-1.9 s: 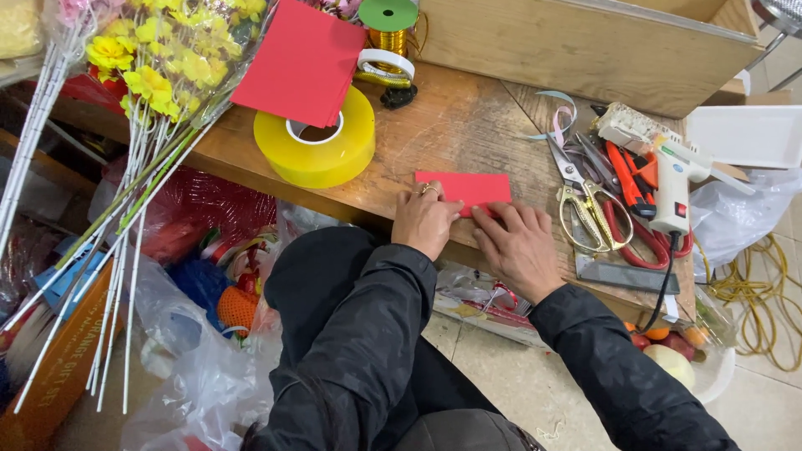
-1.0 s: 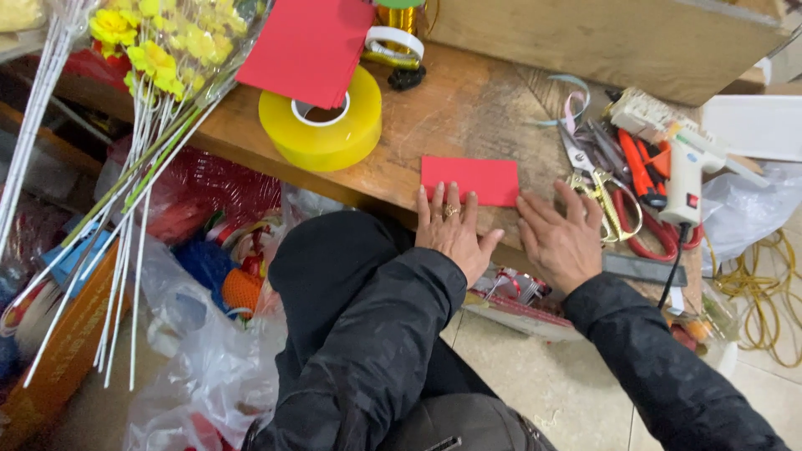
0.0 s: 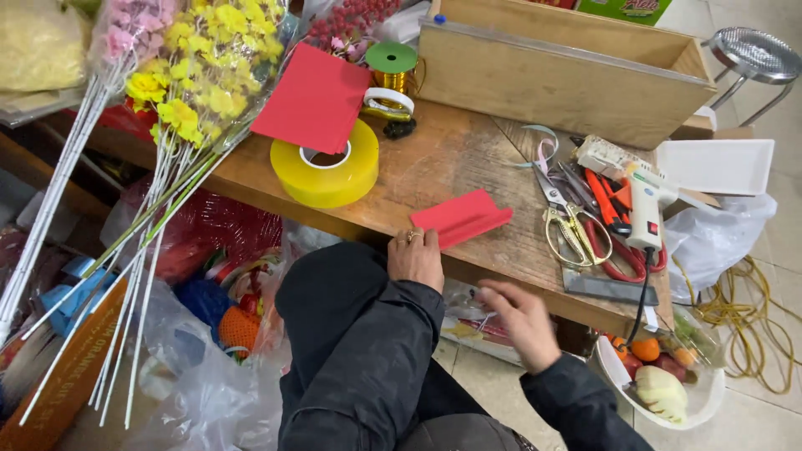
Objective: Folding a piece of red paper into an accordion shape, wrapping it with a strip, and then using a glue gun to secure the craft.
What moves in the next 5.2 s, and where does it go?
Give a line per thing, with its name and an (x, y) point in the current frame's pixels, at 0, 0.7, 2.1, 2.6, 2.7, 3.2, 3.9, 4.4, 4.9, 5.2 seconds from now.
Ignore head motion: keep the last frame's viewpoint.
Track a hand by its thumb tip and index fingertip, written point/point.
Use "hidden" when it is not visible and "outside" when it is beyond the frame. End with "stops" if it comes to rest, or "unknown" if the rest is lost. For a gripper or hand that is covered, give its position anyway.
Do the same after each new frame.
pleated red paper: (461, 219) (474, 216) (479, 231) (453, 232) (451, 232) (449, 231) (444, 232) (449, 229) (455, 225) (476, 216)
left hand: (434, 253)/(429, 241) (445, 246)/(424, 204) (465, 250)/(442, 232) (473, 253)/(452, 237) (482, 262)/(459, 236) (478, 259)/(457, 234) (478, 263)/(460, 243) (479, 263)/(467, 247) (461, 250)/(468, 251) (430, 238)/(435, 240)
right hand: (483, 290)/(478, 282) (496, 243)/(497, 230) (506, 252)/(509, 251) (492, 255)/(492, 259) (489, 256)/(490, 266) (486, 255)/(486, 266) (474, 269)/(480, 260) (485, 267)/(493, 253) (492, 260)/(501, 244) (512, 252)/(524, 238)

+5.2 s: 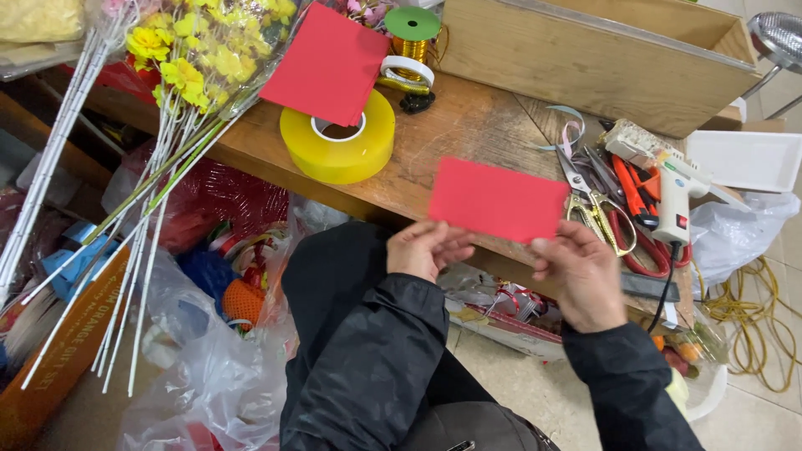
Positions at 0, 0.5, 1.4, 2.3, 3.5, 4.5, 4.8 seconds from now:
pleated red paper: (499, 200) (502, 205) (506, 224) (475, 189) stops
left hand: (448, 222)/(452, 224) (518, 236)/(511, 245) (486, 232)/(469, 227) (474, 219)/(477, 189) (462, 197)/(466, 198) (471, 202)/(467, 204) (467, 201)/(466, 205)
right hand: (536, 242)/(549, 227) (535, 253)/(549, 234) (558, 261)/(560, 246) (495, 210)/(489, 206) (486, 195)/(483, 189) (474, 221)/(476, 200) (482, 222)/(478, 199)

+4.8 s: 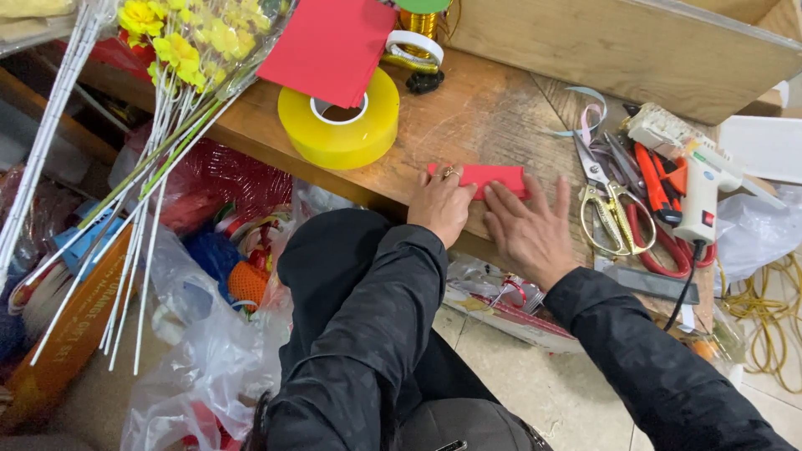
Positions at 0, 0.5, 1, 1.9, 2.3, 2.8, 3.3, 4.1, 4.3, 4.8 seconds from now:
pleated red paper: (477, 179) (476, 178) (478, 181) (480, 209) (489, 219) (492, 214) (498, 203) (496, 196) stops
left hand: (473, 191)/(472, 195) (500, 201)/(482, 187) (496, 224)/(455, 189) (471, 253)/(471, 250) (469, 241)/(487, 180) (466, 214)/(473, 200) (483, 202)/(478, 199) (481, 198)/(482, 203) (481, 198)/(486, 189) (482, 198)/(485, 195)
right hand: (487, 215)/(485, 189) (524, 212)/(518, 190) (525, 213)/(521, 190) (483, 243)/(483, 250) (514, 241)/(517, 229) (527, 254)/(543, 197) (518, 209)/(516, 201) (512, 204)/(510, 196) stops

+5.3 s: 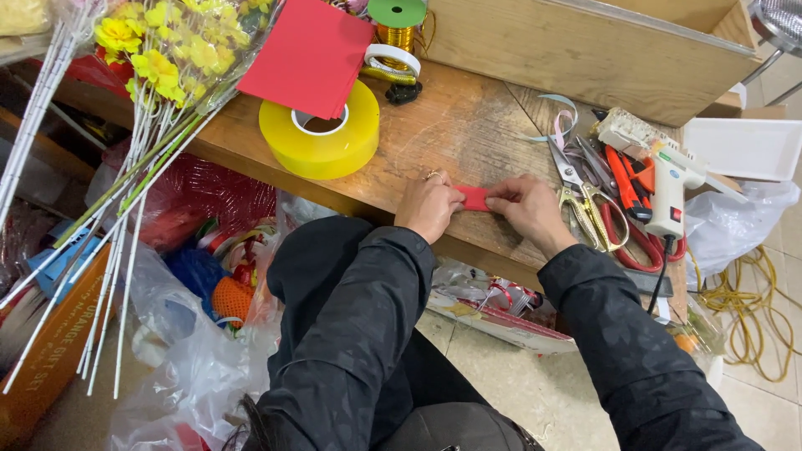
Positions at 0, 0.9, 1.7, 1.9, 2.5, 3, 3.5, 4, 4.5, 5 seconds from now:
pleated red paper: (472, 198) (472, 197) (469, 197) (469, 194) (473, 198) (505, 257) (504, 246) (473, 245) (480, 203) (472, 211)
left hand: (465, 205)/(463, 205) (465, 207)/(459, 209) (511, 229)/(478, 200) (528, 241)/(495, 204) (462, 228)/(432, 193) (480, 275)/(475, 266) (483, 272)/(475, 248) (469, 253)/(469, 236) (465, 208)/(462, 206) (467, 213)/(457, 214)
right hand: (489, 202)/(489, 192) (475, 228)/(474, 205) (508, 230)/(506, 203) (507, 228)/(506, 201) (520, 228)/(520, 203) (480, 255)/(481, 272) (490, 250)/(482, 252) (483, 269)/(492, 247) (485, 211)/(486, 213) (486, 218)/(484, 213)

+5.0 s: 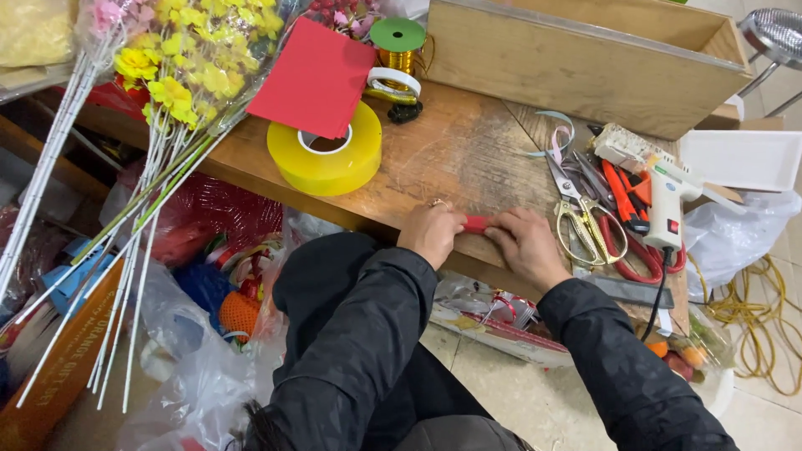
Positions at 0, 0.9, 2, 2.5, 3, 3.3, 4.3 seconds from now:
pleated red paper: (475, 223) (471, 223) (470, 223) (470, 224) (471, 223) (469, 222) (478, 278)
left hand: (470, 225)/(460, 226) (461, 227)/(464, 220) (466, 227)/(455, 225) (462, 231)/(460, 218) (469, 256)/(474, 224) (502, 264)/(476, 222) (432, 260)/(431, 252)
right hand: (488, 230)/(486, 225) (488, 225)/(487, 215) (485, 224)/(484, 216) (475, 246)/(475, 229) (507, 247)/(503, 229) (510, 245)/(507, 227) (509, 295)/(518, 250)

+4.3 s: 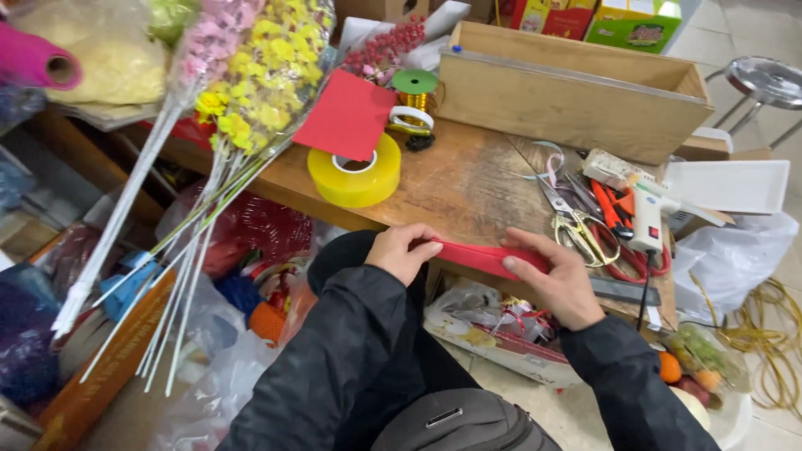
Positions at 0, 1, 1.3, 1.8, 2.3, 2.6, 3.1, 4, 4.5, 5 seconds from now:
pleated red paper: (480, 257) (507, 341) (495, 284) (461, 279) (441, 288) (448, 299) (448, 308) (476, 343) (451, 330) (448, 327)
left hand: (443, 245)/(442, 240) (462, 327)/(432, 267) (488, 320)/(488, 307) (464, 294)/(464, 285) (437, 293)/(430, 283) (462, 306)/(463, 295) (462, 311)/(460, 301) (415, 342)/(425, 335) (467, 332)/(442, 310) (474, 338)/(453, 315)
right hand: (504, 266)/(510, 231) (541, 344)/(541, 274) (535, 300)/(533, 233) (476, 283)/(463, 273) (486, 313)/(483, 309) (482, 314)/(471, 301) (486, 326)/(477, 310) (536, 354)/(528, 357) (500, 371)/(490, 359) (470, 350)/(466, 362)

